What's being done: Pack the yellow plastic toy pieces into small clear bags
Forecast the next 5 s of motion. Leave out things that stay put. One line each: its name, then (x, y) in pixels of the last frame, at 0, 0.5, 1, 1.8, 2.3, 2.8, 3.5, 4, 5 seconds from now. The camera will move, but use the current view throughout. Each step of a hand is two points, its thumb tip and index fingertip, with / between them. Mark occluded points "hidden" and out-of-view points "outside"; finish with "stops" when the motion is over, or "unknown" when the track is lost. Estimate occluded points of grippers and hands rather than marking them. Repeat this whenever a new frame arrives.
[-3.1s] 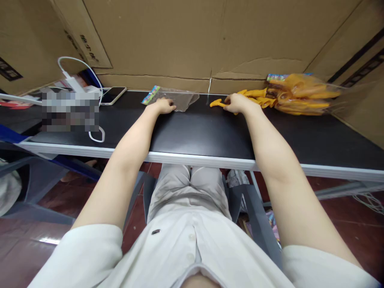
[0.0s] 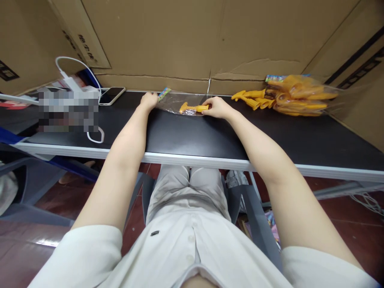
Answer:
clear plastic bag with colorful header: (182, 103) (189, 104) (191, 105) (195, 106) (196, 107) (192, 104) (185, 102) (184, 103) (196, 108)
yellow plastic toy piece: (194, 108) (194, 107) (189, 107) (182, 108) (183, 109) (180, 108) (173, 107) (172, 107) (183, 112)
yellow plastic toy piece: hidden hidden hidden hidden hidden hidden (240, 100) (215, 99) (194, 102)
right hand: (202, 114)/(200, 110) (200, 113)/(204, 110) (194, 113)/(198, 108) (190, 116)/(191, 109) (189, 117)/(190, 110) (202, 110)/(204, 107) (240, 110)/(242, 101) (215, 109)/(219, 103) (194, 108)/(202, 104)

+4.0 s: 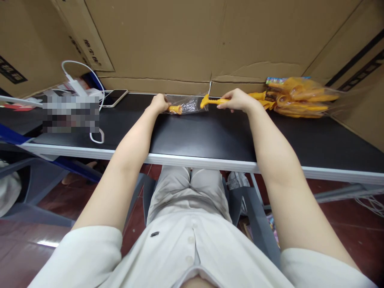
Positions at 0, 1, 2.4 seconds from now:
clear plastic bag with colorful header: (185, 105) (197, 110) (196, 109)
yellow plastic toy piece: (173, 109) (185, 114) (183, 113)
yellow plastic toy piece: (215, 102) (195, 104) (189, 102)
left hand: (170, 106)/(168, 104) (179, 106)/(183, 100) (176, 108)/(179, 105)
right hand: (215, 111)/(219, 105) (195, 111)/(203, 106) (212, 103)/(212, 100)

